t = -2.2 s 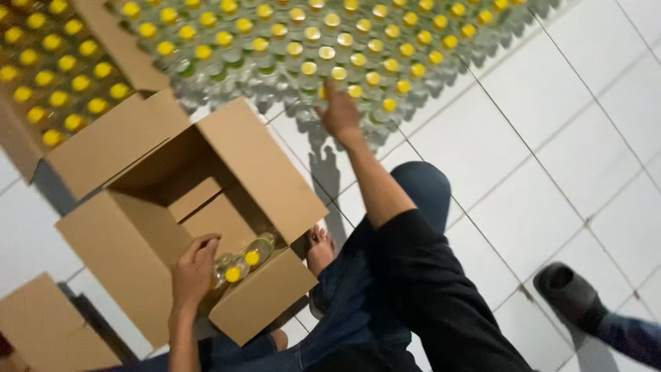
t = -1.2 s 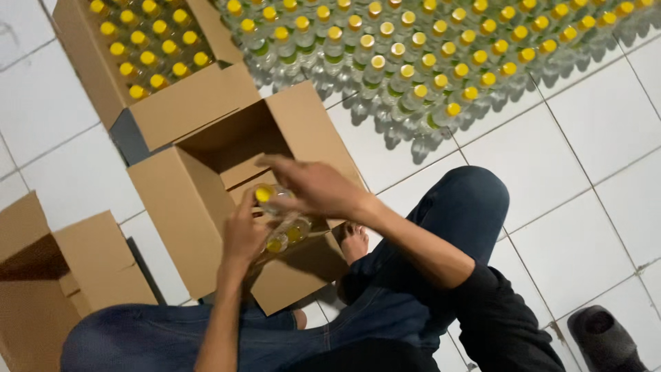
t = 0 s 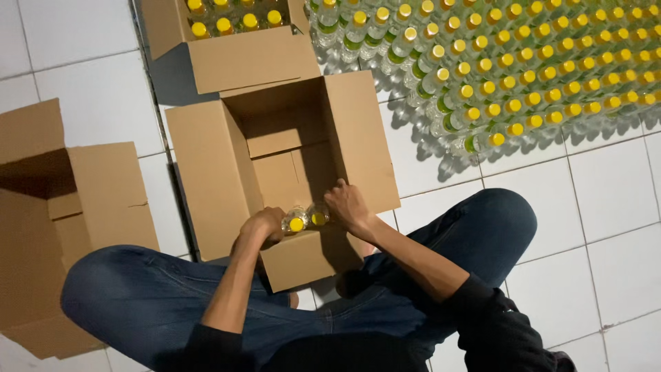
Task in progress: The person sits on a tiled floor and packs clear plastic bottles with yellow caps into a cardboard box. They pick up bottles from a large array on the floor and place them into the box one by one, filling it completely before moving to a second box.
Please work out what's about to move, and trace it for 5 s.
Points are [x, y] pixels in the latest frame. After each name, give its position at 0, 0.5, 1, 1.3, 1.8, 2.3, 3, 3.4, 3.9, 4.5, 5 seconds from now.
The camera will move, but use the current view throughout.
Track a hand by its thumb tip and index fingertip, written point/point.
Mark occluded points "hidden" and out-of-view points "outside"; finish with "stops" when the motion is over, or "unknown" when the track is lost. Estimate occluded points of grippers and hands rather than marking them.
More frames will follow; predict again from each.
open cardboard box: [285, 174] [285, 174] [285, 174] [306, 179] [305, 181] [290, 180] [287, 166] stops
clear bottle with yellow cap: hidden hidden hidden [341, 226] [339, 208] stops
clear bottle with yellow cap: [484, 143] [484, 143] [484, 143] [484, 143] [484, 143] [484, 143] [484, 143] [485, 147] [475, 145] [327, 168] [279, 187]
left hand: [278, 239]/[286, 221] [319, 227]/[320, 194] [335, 227]/[322, 206] [336, 231]/[324, 215] [343, 232]/[320, 213] [330, 214]/[322, 203] [326, 202]/[320, 194] [316, 187]/[316, 181] [315, 186]/[319, 180] [314, 194]/[303, 157] [270, 203]/[278, 168]
right hand: [337, 198]/[332, 196] [330, 202]/[331, 203] [326, 204]/[327, 210] [326, 204]/[329, 206] [343, 190]/[344, 153] [344, 171]/[341, 128] [383, 132]/[396, 105] [485, 141]/[496, 134] [474, 146]/[484, 136] [328, 182]/[327, 156] [281, 200]/[269, 179]

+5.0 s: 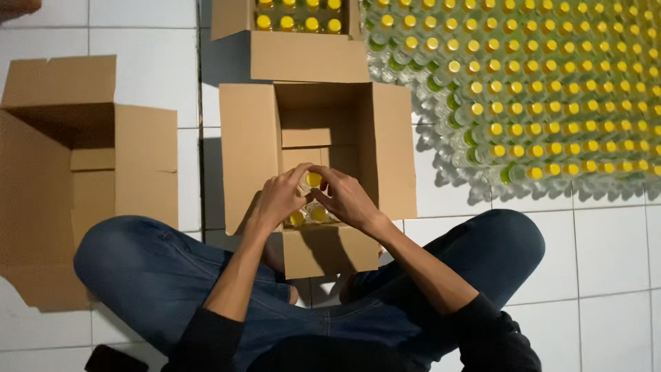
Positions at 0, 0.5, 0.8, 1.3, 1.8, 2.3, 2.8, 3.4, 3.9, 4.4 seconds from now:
clear bottle with yellow cap: [312, 182] [306, 193] [297, 196] [296, 196] [288, 195] [279, 195] stops
clear bottle with yellow cap: [485, 154] [485, 154] [485, 154] [485, 154] [485, 157] [476, 161] [413, 142] [313, 173] [312, 188] [312, 190]
left hand: [299, 196]/[315, 163] [301, 200]/[308, 183] [301, 199]/[298, 182] [321, 193]/[317, 181] [344, 184]/[346, 180] [335, 181]/[341, 180] [337, 172]/[344, 166] [301, 178]/[314, 152] [306, 198]/[313, 175] [325, 196]/[314, 182]
right hand: [315, 193]/[309, 171] [342, 179]/[338, 169] [354, 172]/[350, 160] [390, 156]/[385, 143] [492, 153]/[507, 144] [478, 158]/[491, 152] [417, 144]/[433, 124] [326, 175]/[324, 152] [340, 178]/[346, 171] [361, 163]/[363, 160]

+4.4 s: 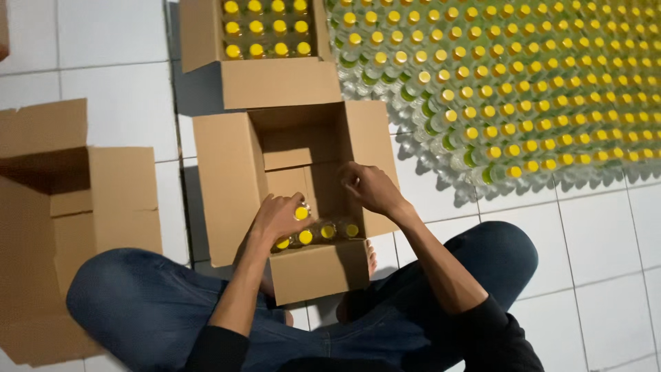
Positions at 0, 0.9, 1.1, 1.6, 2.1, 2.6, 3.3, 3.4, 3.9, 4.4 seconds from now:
clear bottle with yellow cap: hidden [468, 140] [464, 140] [457, 145] [446, 131] [322, 187] [317, 198] [319, 201] [321, 209] [325, 206]
left hand: [313, 218]/[302, 205] [326, 203]/[316, 192] [317, 203]/[311, 194] [316, 201]/[310, 195] [316, 196]/[313, 185] [313, 204]/[317, 166] [316, 215]/[318, 188] [317, 216]/[320, 187] [323, 223]/[324, 198] [337, 211]/[327, 188]
right hand: [345, 184]/[347, 181] [468, 137]/[492, 124] [459, 135]/[470, 129] [455, 141]/[466, 136] [440, 131]/[455, 117] [318, 197]/[317, 173] [345, 207]/[335, 190] [342, 207]/[336, 189] [366, 172]/[361, 158] [453, 130]/[462, 120]

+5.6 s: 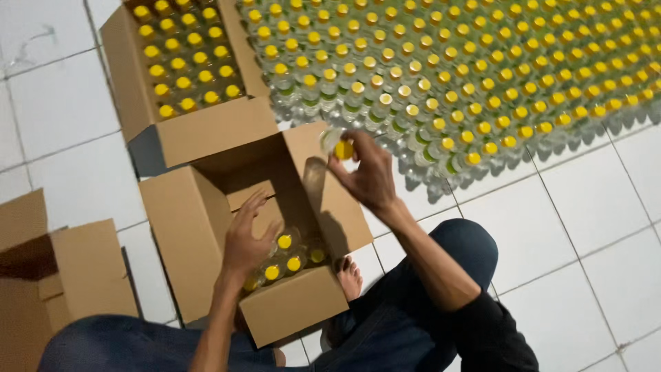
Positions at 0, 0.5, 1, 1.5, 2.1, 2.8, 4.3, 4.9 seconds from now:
clear bottle with yellow cap: [338, 146] [289, 215] [311, 226] [306, 231] stops
clear bottle with yellow cap: hidden hidden hidden [344, 100] [382, 106] [376, 122] [225, 235] [224, 233]
left hand: [276, 219]/[264, 193] [262, 232]/[279, 199] [305, 241]/[309, 220] [311, 243]/[299, 219] [282, 232]/[279, 218] [280, 228]/[281, 217] [244, 236]/[236, 215] [244, 230]/[243, 216]
right hand: [330, 155]/[341, 138] [276, 232]/[268, 211] [300, 207]/[300, 191] [327, 179]/[323, 169] [375, 112]/[387, 95] [371, 120]/[381, 110] [277, 203]/[264, 181] [330, 131]/[331, 117]

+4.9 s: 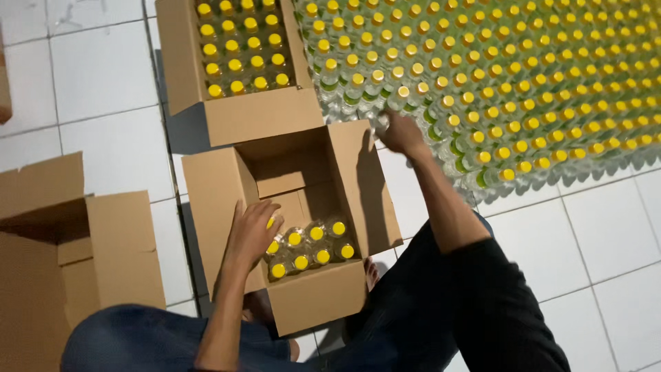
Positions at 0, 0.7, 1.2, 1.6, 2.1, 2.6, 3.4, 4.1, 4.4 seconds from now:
clear bottle with yellow cap: hidden [395, 112] [399, 87] [299, 181] [288, 209] [288, 215] stops
clear bottle with yellow cap: hidden [354, 87] [354, 87] [354, 87] [354, 87] [354, 87] [354, 87] [354, 79] [320, 137]
left hand: [283, 220]/[282, 207] [282, 216]/[284, 208] [273, 205]/[277, 195] [268, 208]/[272, 198] [269, 214]/[274, 204] [272, 216]/[279, 206] [355, 101]/[361, 78] [349, 84]/[341, 68] [317, 146]/[305, 118]
right hand: [375, 133]/[377, 119] [392, 106]/[401, 94] [395, 83]/[404, 79] [299, 189]/[293, 172] [283, 218]/[283, 206] [287, 224]/[285, 207] [378, 168]/[383, 142] [381, 163]/[384, 137] [362, 157]/[359, 135]

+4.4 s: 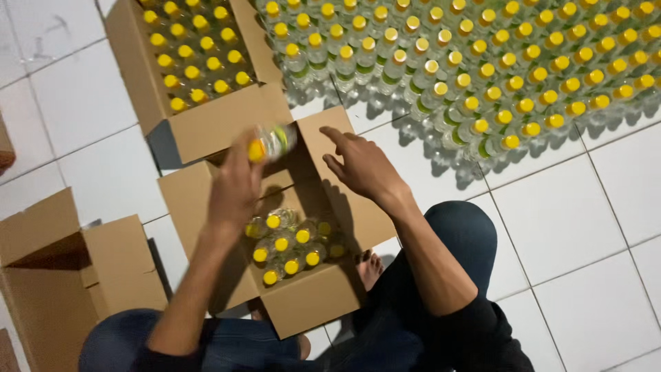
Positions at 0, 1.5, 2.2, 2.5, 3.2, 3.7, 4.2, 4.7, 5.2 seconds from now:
clear bottle with yellow cap: [271, 145] [296, 210] stops
clear bottle with yellow cap: hidden [362, 80] [352, 76] [341, 59] [308, 199] [312, 204] [318, 204] stops
left hand: [269, 155]/[252, 126] [295, 223]/[293, 198] [297, 222]/[296, 201] [290, 205]/[287, 183] [299, 214]/[303, 180] [306, 214]/[312, 195] [309, 219]/[311, 194] [298, 216]/[297, 203] [296, 217]/[293, 202]
right hand: [327, 155]/[323, 130] [350, 75]/[355, 55] [348, 74]/[354, 60] [333, 62]/[344, 60] [311, 204]/[304, 189] [322, 207]/[316, 199] [359, 108]/[354, 99] [390, 69]/[402, 54] [388, 73]/[396, 63]

